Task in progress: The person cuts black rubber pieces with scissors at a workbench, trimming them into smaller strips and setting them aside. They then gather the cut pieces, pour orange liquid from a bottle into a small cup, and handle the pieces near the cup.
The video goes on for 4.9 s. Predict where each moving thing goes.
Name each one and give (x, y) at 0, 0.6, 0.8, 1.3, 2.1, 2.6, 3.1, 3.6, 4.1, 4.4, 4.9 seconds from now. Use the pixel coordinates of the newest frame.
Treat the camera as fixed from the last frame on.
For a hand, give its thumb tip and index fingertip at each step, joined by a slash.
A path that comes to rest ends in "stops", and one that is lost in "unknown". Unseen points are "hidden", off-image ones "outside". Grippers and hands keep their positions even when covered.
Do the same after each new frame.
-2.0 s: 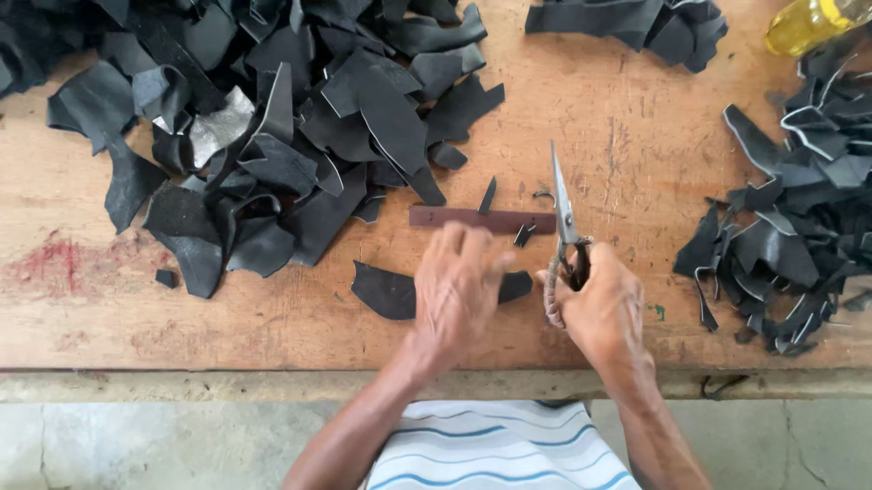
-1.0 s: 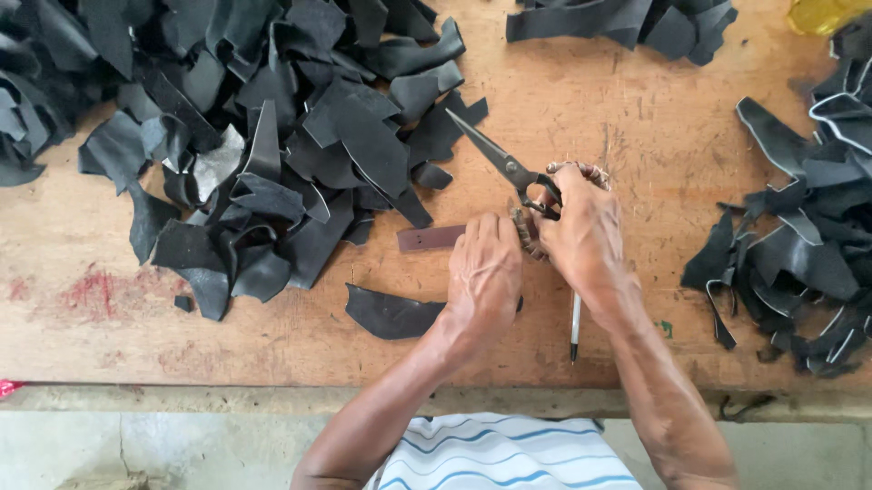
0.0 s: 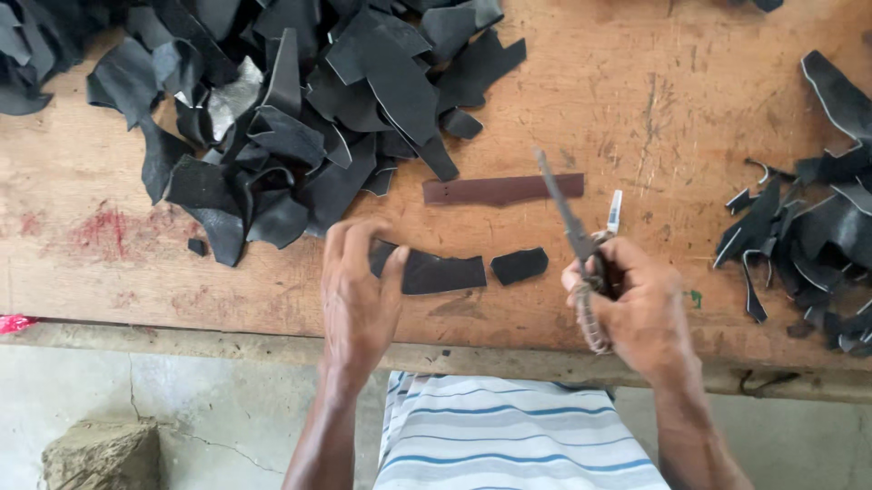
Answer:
scissors with wrapped handles: (586, 249) (567, 242) (590, 244) (539, 248) (528, 290) (534, 293) (533, 286) (540, 281) (660, 284) (727, 291) (793, 290)
long black rubber piece: (431, 271) (434, 271) (433, 272) (464, 246) (492, 206) (498, 209) (499, 214) (520, 231) (626, 250) (648, 276) (670, 210)
left hand: (403, 252)/(386, 222) (417, 289)/(361, 251) (413, 283)/(364, 252) (405, 241)/(390, 210) (453, 217)/(450, 185) (460, 220)/(455, 190) (452, 205)/(462, 187) (475, 216)/(489, 203) (652, 229)/(657, 224) (731, 260)/(737, 252) (798, 211)/(810, 200)
right hand: (569, 280)/(580, 275) (550, 276)/(551, 265) (544, 277)/(564, 272) (493, 282)/(517, 280) (507, 317)/(523, 316) (510, 305)/(524, 307) (513, 299)/(515, 299) (524, 297)/(526, 303) (632, 282)/(619, 286) (680, 293)/(683, 282) (746, 316)/(752, 313)

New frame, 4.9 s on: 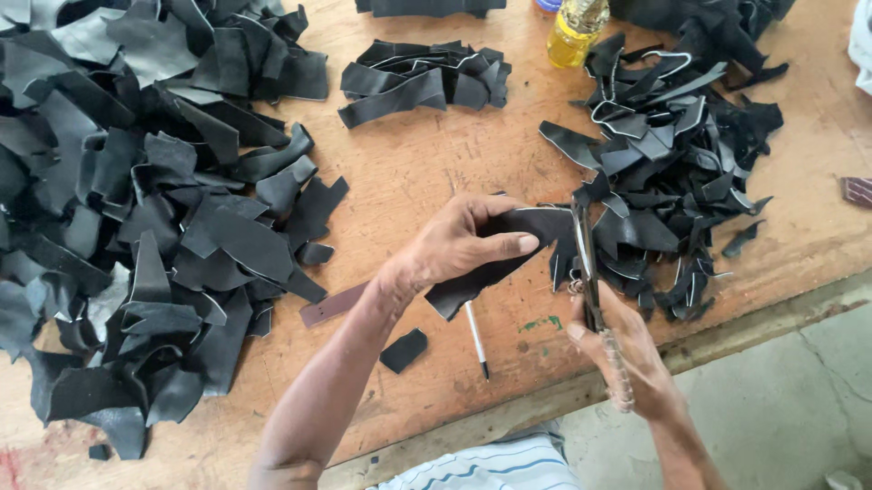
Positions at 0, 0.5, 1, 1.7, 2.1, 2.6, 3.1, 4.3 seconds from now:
scissors with wrapped handles: (590, 293) (589, 311) (583, 314) (508, 325) (488, 328) (482, 326) (486, 324) (489, 309)
long black rubber piece: (500, 261) (511, 289) (501, 309) (437, 226) (417, 230) (412, 231) (411, 230) (412, 222)
left hand: (533, 245)/(545, 232) (556, 286)/(563, 276) (541, 288)/(553, 267) (437, 256)/(439, 238) (429, 268)/(422, 242) (426, 272)/(418, 241) (425, 273)/(419, 244) (422, 261)/(418, 238)
right hand: (569, 325)/(577, 320) (578, 348)/(585, 352) (555, 344)/(559, 355) (497, 363)/(497, 352) (474, 364)/(483, 360) (468, 357)/(476, 356) (470, 347)/(479, 350) (484, 341)/(484, 345)

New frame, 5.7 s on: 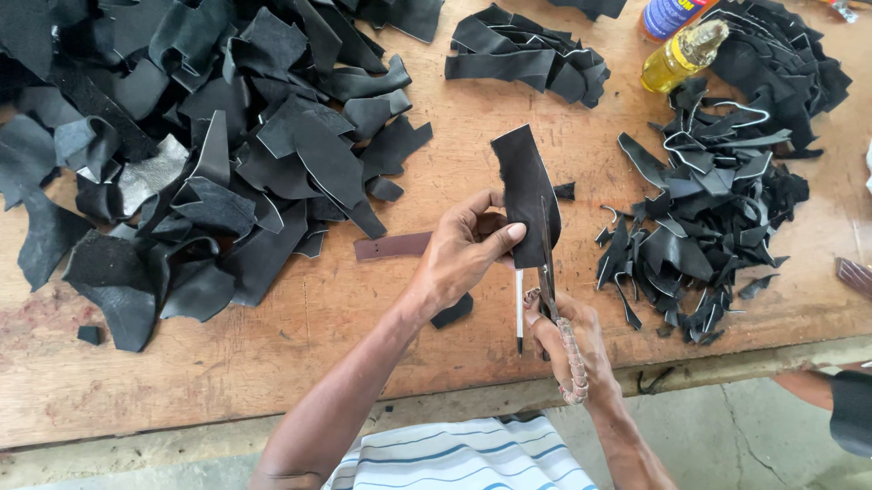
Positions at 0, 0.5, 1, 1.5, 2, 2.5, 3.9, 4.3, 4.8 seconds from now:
long black rubber piece: (526, 196) (521, 191) (523, 196) (531, 208) (528, 209) (527, 216) (530, 222) (538, 232) (541, 240)
left hand: (520, 226)/(525, 213) (518, 222)/(521, 210) (516, 208)/(513, 210) (525, 219)/(524, 220) (521, 219)/(522, 222) (519, 216)/(530, 217) (524, 225)/(533, 232) (530, 225)/(542, 232) (539, 227)/(547, 239)
right hand: (531, 314)/(527, 318) (532, 311)/(525, 319) (523, 316)/(521, 320) (527, 305)/(528, 316) (529, 308)/(527, 317) (518, 306)/(516, 312) (522, 293)/(511, 292) (521, 294)/(514, 301) (525, 291)/(524, 280)

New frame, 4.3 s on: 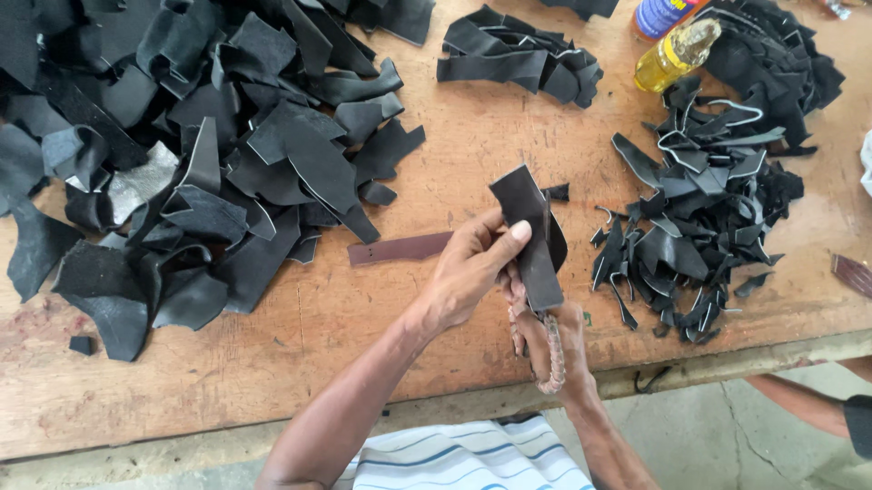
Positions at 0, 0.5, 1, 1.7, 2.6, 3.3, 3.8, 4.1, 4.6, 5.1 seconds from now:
scissors with wrapped handles: (542, 299) (554, 281) (556, 279) (557, 294) (556, 290) (557, 289) (554, 287) (554, 286) (553, 287) (566, 287)
long black rubber piece: (531, 237) (535, 244) (541, 248) (524, 261) (522, 261) (524, 260) (524, 259) (524, 258) (526, 257) (540, 275)
left hand: (523, 229)/(536, 236) (532, 232)/(540, 244) (537, 230)/(541, 251) (536, 238)/(544, 233) (531, 234)/(540, 234) (533, 232)/(543, 231) (531, 235)/(544, 235) (532, 234)/(543, 236) (531, 232)/(545, 236) (550, 237)/(565, 239)
right hand: (516, 298)/(508, 305) (519, 296)/(518, 284) (528, 296)/(514, 300) (537, 319)/(543, 320) (532, 312)/(530, 308) (533, 306)/(532, 313) (531, 313)/(532, 323) (532, 312)/(528, 322) (531, 308)/(527, 317) (538, 300)/(533, 312)

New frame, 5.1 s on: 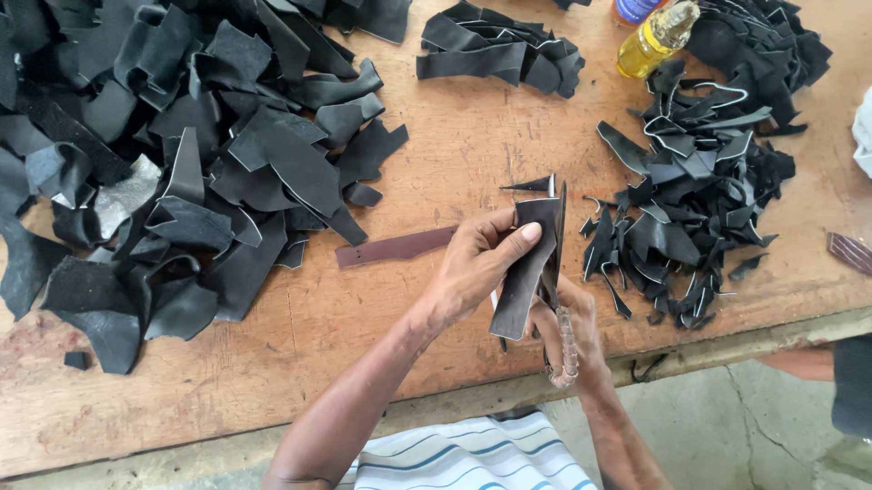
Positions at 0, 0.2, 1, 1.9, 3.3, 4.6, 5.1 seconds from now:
scissors with wrapped handles: (553, 279) (556, 278) (558, 284) (529, 239) stops
long black rubber piece: (526, 268) (529, 268) (537, 274) (386, 316) (368, 321) (419, 117) (448, 71)
small black rubber piece: (433, 314) (433, 314) (433, 314) (433, 314) (407, 308) (516, 125) (542, 95)
left hand: (533, 230)/(549, 231) (538, 230)/(552, 233) (550, 239)/(561, 245) (377, 324)/(377, 301) (359, 336)/(339, 303) (503, 123)/(506, 116) (518, 117)/(533, 104)
right hand: (526, 293)/(522, 305) (530, 291)/(526, 303) (537, 294)/(535, 316) (496, 320)/(497, 286) (403, 328)/(403, 291) (512, 133)/(524, 96) (549, 109)/(560, 75)

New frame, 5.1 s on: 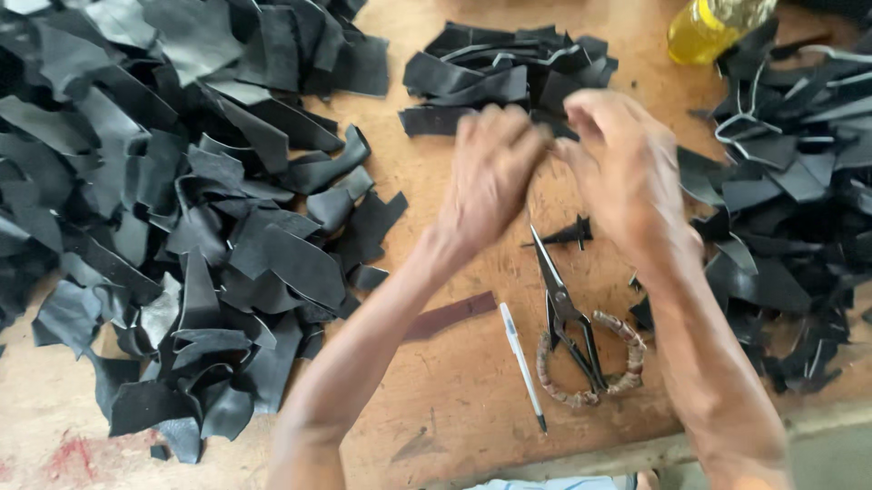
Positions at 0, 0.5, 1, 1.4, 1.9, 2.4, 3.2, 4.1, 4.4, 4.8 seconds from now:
scissors with wrapped handles: (561, 302) (562, 323) (469, 401) (484, 409) (484, 409) (484, 409) (484, 409) (484, 409) hidden hidden
long black rubber piece: (439, 121) (461, 122) stops
brown template strip: (447, 316) (447, 316) (447, 316) (438, 308) (527, 325) (602, 323) outside stops
pile of thin black rubber trimmings: (790, 218) (790, 218) (790, 218) (790, 218) (790, 218) (790, 218) (801, 191) outside outside outside
triangular black rubber offcut: (564, 235) (574, 260) (618, 282) (646, 239) (646, 239) (646, 239) hidden hidden hidden hidden
small yellow bottle with crusty top: (715, 27) (715, 27) (715, 27) (715, 27) (715, 27) (715, 27) (715, 27) (715, 27) (715, 27) outside
left hand: (531, 159)/(546, 144) (536, 303)/(547, 297) (427, 386)/(460, 376) (439, 348)/(444, 309) (535, 350)/(542, 337) (682, 361)/(698, 318) (737, 310)/(753, 245) (685, 229)/(695, 149) (724, 74)/outside (726, 13)/outside
right hand: (565, 153)/(573, 112) (582, 263)/(581, 248) (525, 335)/(531, 309) (632, 329)/(649, 290) (625, 371)/(627, 311) (708, 389)/(678, 369) (731, 302)/(810, 259) (756, 259)/(824, 215) (738, 110)/(790, 26) outside

